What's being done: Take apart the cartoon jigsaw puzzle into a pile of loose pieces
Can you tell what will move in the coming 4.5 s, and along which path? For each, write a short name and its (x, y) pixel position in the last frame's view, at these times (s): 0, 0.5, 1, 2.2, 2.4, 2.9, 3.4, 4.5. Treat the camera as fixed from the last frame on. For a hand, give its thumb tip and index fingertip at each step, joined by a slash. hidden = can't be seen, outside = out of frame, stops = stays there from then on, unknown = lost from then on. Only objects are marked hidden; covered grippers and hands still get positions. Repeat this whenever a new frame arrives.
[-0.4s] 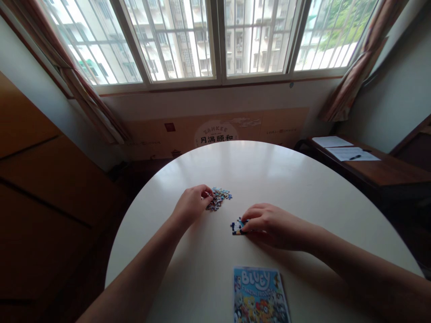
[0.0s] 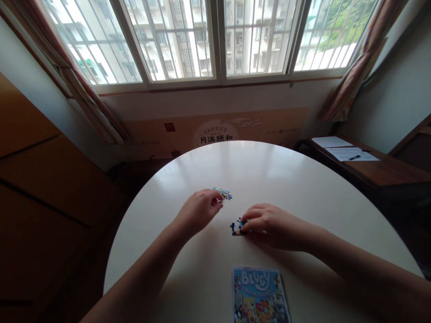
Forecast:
small jigsaw piece: (233, 225) hidden hidden (234, 221) (233, 217) (216, 202) hidden hidden
left hand: (221, 205)/(223, 204) (232, 223)/(234, 222) (233, 224)/(233, 224) (231, 222)/(237, 223) (229, 218)/(236, 218) (216, 203)/(218, 202) (210, 201)/(212, 201) (228, 228)/(233, 228)

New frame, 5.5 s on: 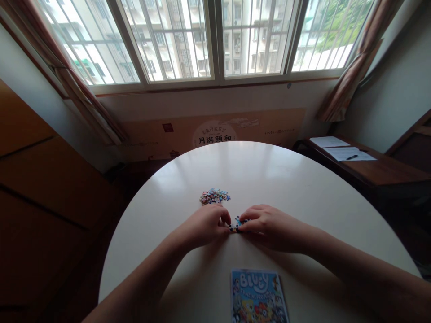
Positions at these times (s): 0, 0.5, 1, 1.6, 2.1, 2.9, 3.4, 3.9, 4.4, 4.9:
jigsaw edge piece: (232, 229) (233, 226) (217, 200) hidden hidden hidden hidden hidden hidden hidden
blue jigsaw piece: (238, 219) (238, 219) (238, 219) (238, 219) (238, 219) (238, 220) (237, 220) (238, 223) (218, 204) hidden
left hand: (225, 230)/(230, 229) (231, 225)/(232, 227) (217, 200)/(218, 203) (223, 207)/(228, 208) (224, 210)/(226, 211) (234, 224)/(236, 220) (233, 223)/(234, 220) (232, 221)/(235, 223) (216, 201)/(215, 205) (210, 197)/(209, 199)

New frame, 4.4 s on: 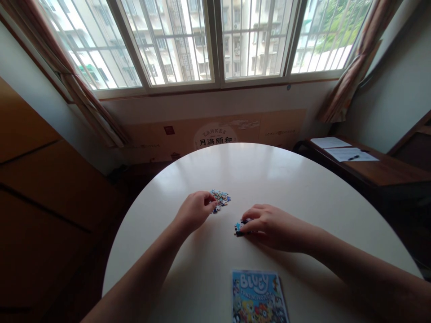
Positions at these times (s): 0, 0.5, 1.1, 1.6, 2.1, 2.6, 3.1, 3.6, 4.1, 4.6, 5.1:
left hand: (217, 202)/(216, 206) (210, 198)/(209, 200) (234, 227)/(235, 221) (235, 228)/(237, 224) (234, 230)/(236, 223) (234, 229)/(236, 223) (233, 227)/(238, 223) (233, 226)/(237, 223) stops

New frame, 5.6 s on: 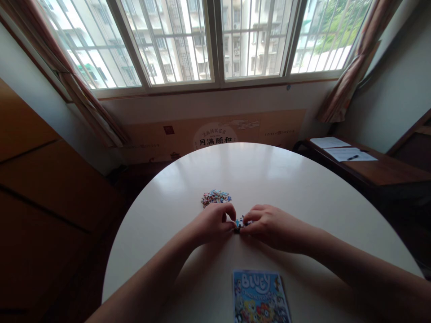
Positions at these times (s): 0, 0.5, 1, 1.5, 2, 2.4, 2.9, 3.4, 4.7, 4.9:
light blue jigsaw piece: (238, 223) (216, 203) (210, 199) hidden hidden hidden hidden hidden hidden hidden
dark jigsaw edge piece: (236, 231) (236, 231) (236, 231) (236, 231) (238, 231) (239, 231) (238, 229) (212, 196) (211, 197) hidden
left hand: (231, 226)/(234, 224) (219, 206)/(221, 205) (212, 198)/(215, 197) (225, 215)/(229, 214) (231, 230)/(236, 230) (232, 231)/(236, 232) (232, 230)/(235, 232) (209, 199)/(211, 199) (231, 218)/(234, 216) (232, 223)/(235, 220)
right hand: (249, 234)/(240, 238) (247, 235)/(240, 239) (249, 234)/(241, 240) (248, 234)/(242, 238) (250, 232)/(242, 234) (250, 232)/(242, 236) (251, 232)/(243, 238) (251, 234)/(243, 237) (248, 234)/(233, 230) (247, 235)/(238, 231)

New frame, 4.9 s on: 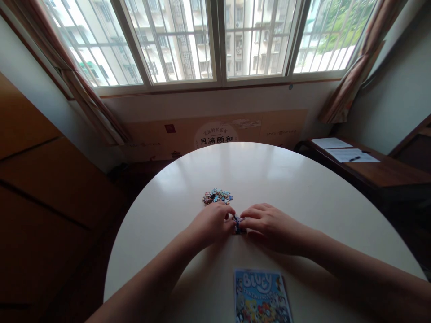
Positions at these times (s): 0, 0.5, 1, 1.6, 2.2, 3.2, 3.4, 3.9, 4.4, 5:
small jigsaw piece: hidden hidden (240, 219) (240, 220) (240, 221) (240, 222) (240, 222) (240, 217) (237, 213) (233, 209)
reddish jigsaw piece: hidden hidden (246, 221) (246, 222) (246, 224) (247, 224) (246, 224) (245, 218) (245, 211) (248, 205)
left hand: (233, 222)/(237, 219) (235, 223)/(237, 220) (235, 224)/(238, 219) (235, 224)/(239, 219) (235, 219)/(239, 218) (235, 224)/(241, 218) (234, 223)/(242, 220) (235, 223)/(242, 219) (240, 215)/(241, 218) (223, 205)/(230, 205)
right hand: (249, 234)/(239, 230) (248, 225)/(247, 222) (248, 221)/(247, 221) (249, 221)/(249, 223) (248, 223)/(250, 224) (250, 221)/(255, 226) (250, 221)/(254, 225) (251, 218)/(251, 218) (248, 214)/(250, 216) (252, 207)/(254, 210)

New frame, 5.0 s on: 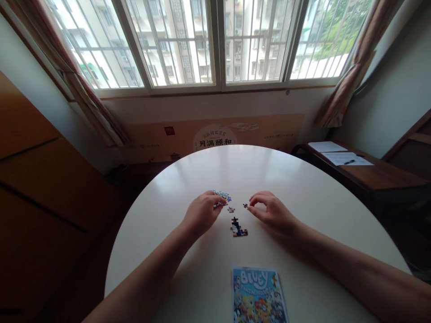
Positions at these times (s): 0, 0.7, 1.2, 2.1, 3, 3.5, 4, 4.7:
reddish jigsaw piece: (246, 205) (245, 212) (234, 208) hidden hidden hidden hidden hidden
dark jigsaw piece: (235, 221) (235, 221) (235, 221) (235, 223) (222, 205) (218, 208) hidden hidden
left hand: (222, 206)/(228, 206) (219, 205)/(226, 206) (220, 207)/(228, 208) (231, 219)/(235, 222) (219, 206)/(220, 208) (224, 209)/(226, 209) (230, 230)/(231, 229) (229, 224)/(230, 226)
right hand: (249, 207)/(251, 211) (255, 211)/(252, 218) (249, 213)/(238, 210) (253, 232)/(237, 235) (250, 232)/(237, 235) (253, 229)/(237, 234) (252, 231)/(237, 237) (251, 233)/(237, 237)

